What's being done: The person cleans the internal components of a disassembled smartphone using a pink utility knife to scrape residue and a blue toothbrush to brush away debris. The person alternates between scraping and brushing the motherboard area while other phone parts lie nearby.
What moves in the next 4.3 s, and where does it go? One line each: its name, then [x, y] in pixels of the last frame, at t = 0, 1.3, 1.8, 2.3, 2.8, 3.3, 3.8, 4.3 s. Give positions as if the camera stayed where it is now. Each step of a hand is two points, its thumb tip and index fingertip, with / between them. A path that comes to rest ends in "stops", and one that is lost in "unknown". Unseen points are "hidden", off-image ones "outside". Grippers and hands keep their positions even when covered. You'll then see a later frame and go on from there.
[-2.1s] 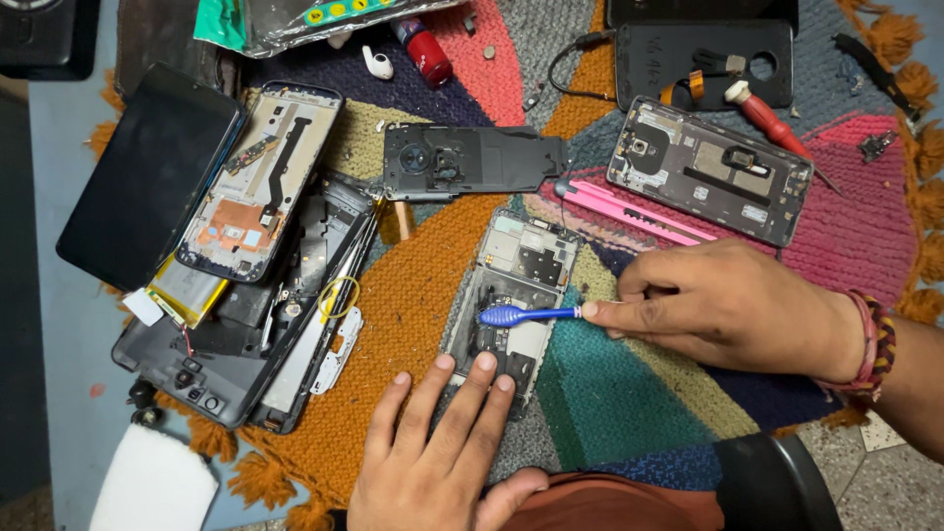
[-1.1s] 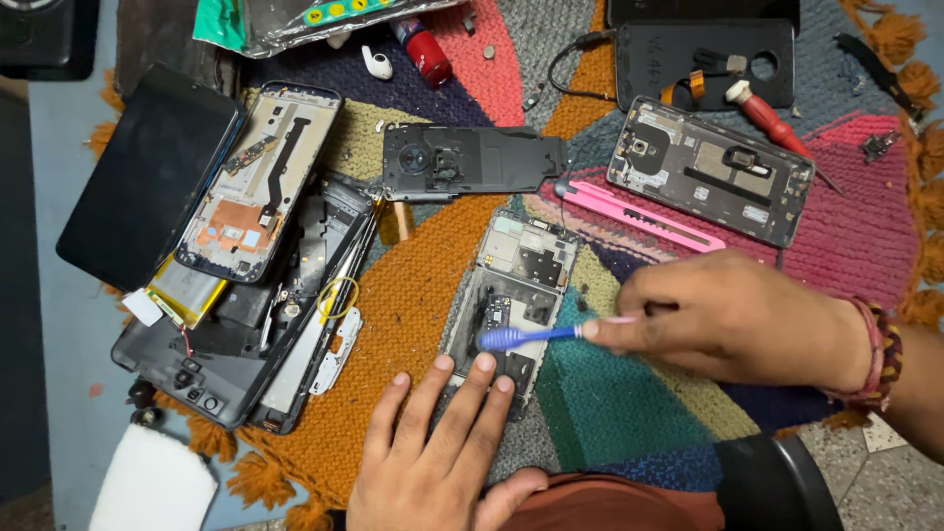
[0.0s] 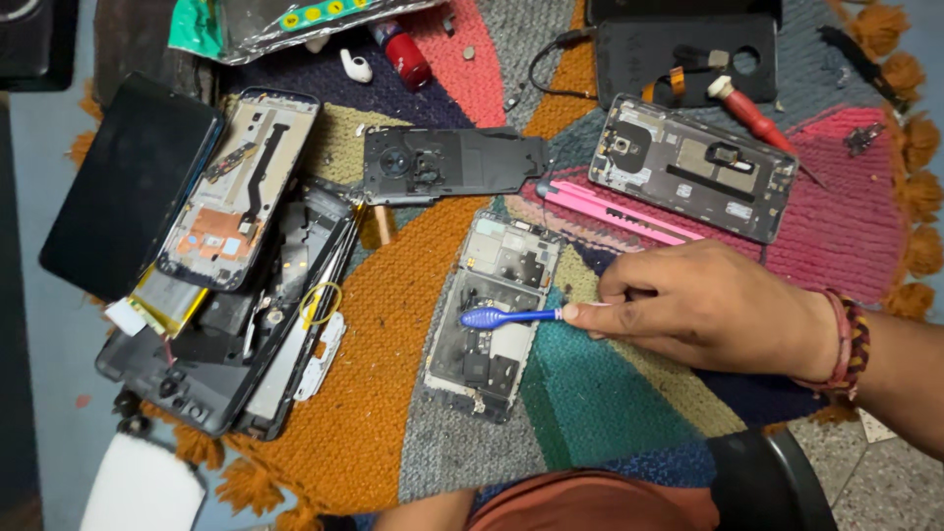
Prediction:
blue and pink toothbrush: [544, 314] [549, 319] [541, 319] [544, 320] [541, 342] [545, 310] [540, 345] [541, 343]
left hand: [604, 529]/[580, 455] [532, 506]/[488, 426] [526, 488]/[476, 401] [484, 484]/[478, 396] [486, 487]/[478, 395] [485, 486]/[477, 399] [472, 440]/[474, 393] [474, 438]/[476, 400]

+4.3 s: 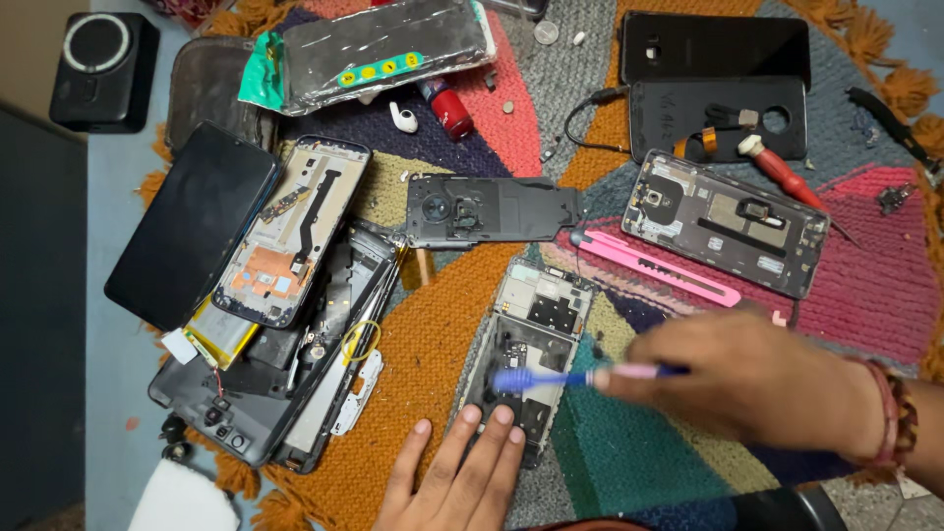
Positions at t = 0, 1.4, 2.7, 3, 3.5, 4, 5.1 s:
blue and pink toothbrush: [575, 379] [577, 381] [583, 349] [583, 350] [578, 376] [577, 361] [577, 359]
left hand: [505, 470]/[509, 432] [508, 494]/[506, 426] [509, 494]/[507, 424] [509, 498]/[509, 425] [506, 496]/[508, 425] stops

